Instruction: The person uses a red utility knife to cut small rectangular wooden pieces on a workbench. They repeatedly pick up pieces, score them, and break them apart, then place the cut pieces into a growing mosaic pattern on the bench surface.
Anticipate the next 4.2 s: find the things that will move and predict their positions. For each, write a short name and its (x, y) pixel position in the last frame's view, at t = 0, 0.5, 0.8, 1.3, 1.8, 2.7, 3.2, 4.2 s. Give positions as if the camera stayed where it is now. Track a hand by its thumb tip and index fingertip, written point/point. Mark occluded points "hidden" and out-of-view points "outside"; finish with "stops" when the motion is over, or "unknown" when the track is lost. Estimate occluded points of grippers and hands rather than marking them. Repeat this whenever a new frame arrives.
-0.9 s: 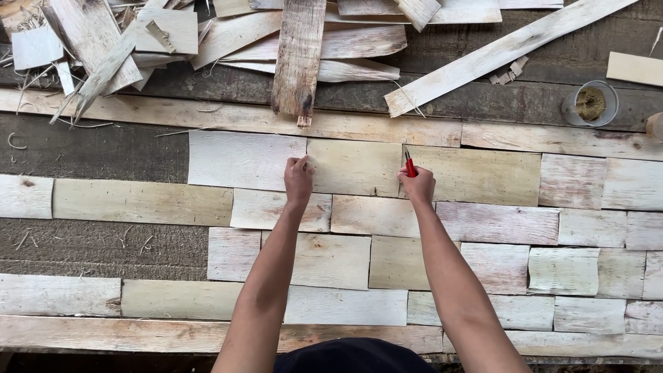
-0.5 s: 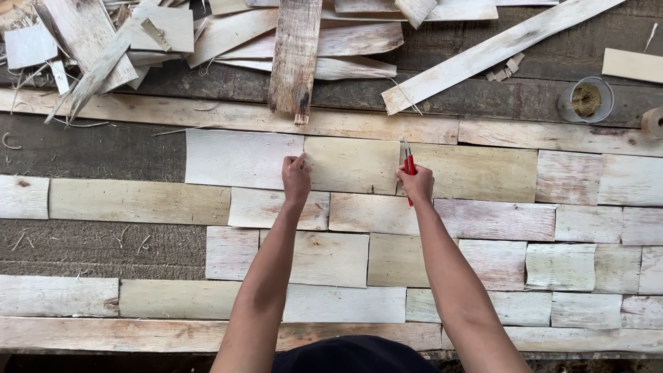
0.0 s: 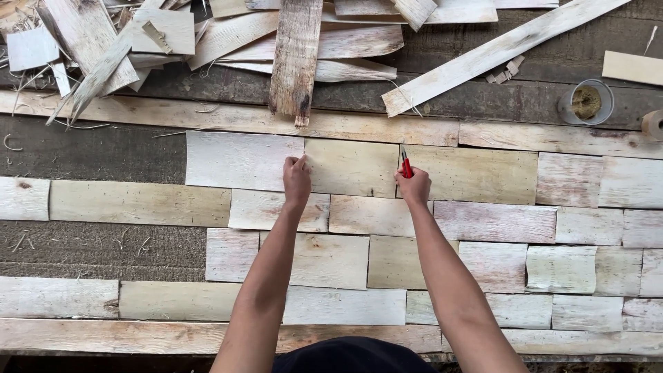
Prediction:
red utility knife: (406, 167) (399, 176) (405, 196) (385, 260) (374, 280) (378, 293) (377, 303) (393, 308)
left hand: (310, 169)/(307, 157) (320, 188)/(319, 171) (321, 197)/(322, 178) (295, 280)/(290, 265) (291, 312)/(273, 282) (290, 310)/(273, 281) (290, 310)/(273, 280) (297, 228)/(292, 218)
right hand: (397, 175)/(397, 173) (394, 182)/(399, 172) (394, 204)/(401, 194) (380, 270)/(385, 260) (370, 294)/(378, 277) (368, 300)/(373, 280) (367, 306)/(374, 286) (379, 304)/(382, 293)

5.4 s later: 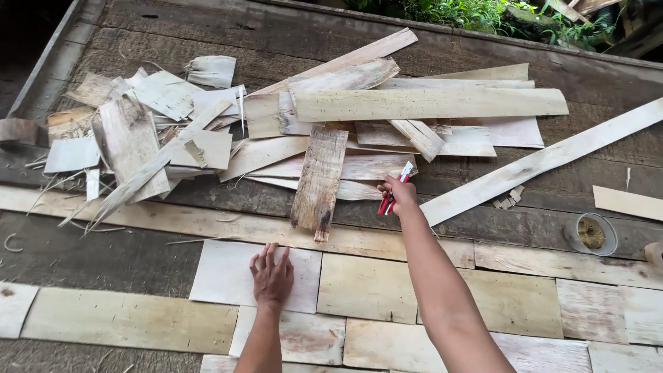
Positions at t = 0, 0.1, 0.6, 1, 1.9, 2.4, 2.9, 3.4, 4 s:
red utility knife: (393, 194) (390, 190) (409, 176) (408, 147) (375, 159) (374, 168) (423, 149) (444, 182) (397, 151)
long pinkish-white tapered veneer strip: (348, 167) (349, 166) (356, 154) (345, 135) (339, 135) (343, 149) (344, 153) (340, 178) (340, 178)
brown stained veneer piece: (319, 180) (319, 180) (324, 177) (320, 145) (320, 142) (323, 148) (321, 151) (317, 172) (317, 172)
right hand: (383, 176)/(389, 182) (382, 170)/(388, 179) (402, 156)/(401, 167) (403, 127)/(403, 134) (362, 150)/(370, 141) (365, 165)/(366, 168) (408, 145)/(434, 139) (433, 176)/(436, 182) (402, 158)/(398, 147)

